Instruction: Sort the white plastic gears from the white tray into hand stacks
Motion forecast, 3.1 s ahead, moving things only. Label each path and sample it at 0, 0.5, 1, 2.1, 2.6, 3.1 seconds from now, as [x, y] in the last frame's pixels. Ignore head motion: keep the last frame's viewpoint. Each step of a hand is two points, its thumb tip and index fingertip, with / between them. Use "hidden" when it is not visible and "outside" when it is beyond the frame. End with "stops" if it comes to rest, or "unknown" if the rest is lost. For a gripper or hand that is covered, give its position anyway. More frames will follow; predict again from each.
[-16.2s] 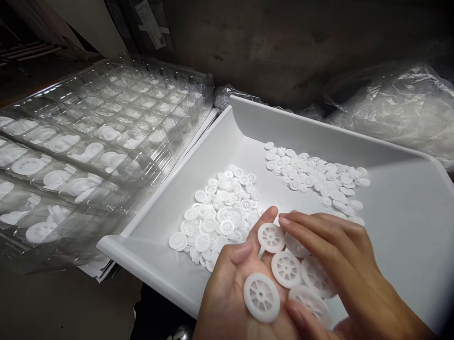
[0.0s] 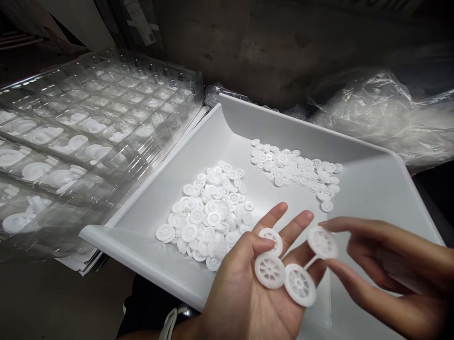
handful of white plastic gears: [281, 267] [284, 270] [272, 257] [257, 251] [292, 265] [283, 268]
white plastic gear: hidden hidden hidden hidden [345, 248] [307, 251]
left hand: [276, 237]/[280, 205] [280, 244]/[288, 207] [260, 229]/[272, 194] [256, 222]/[257, 200] [307, 255]/[310, 213] [294, 251]/[299, 220]

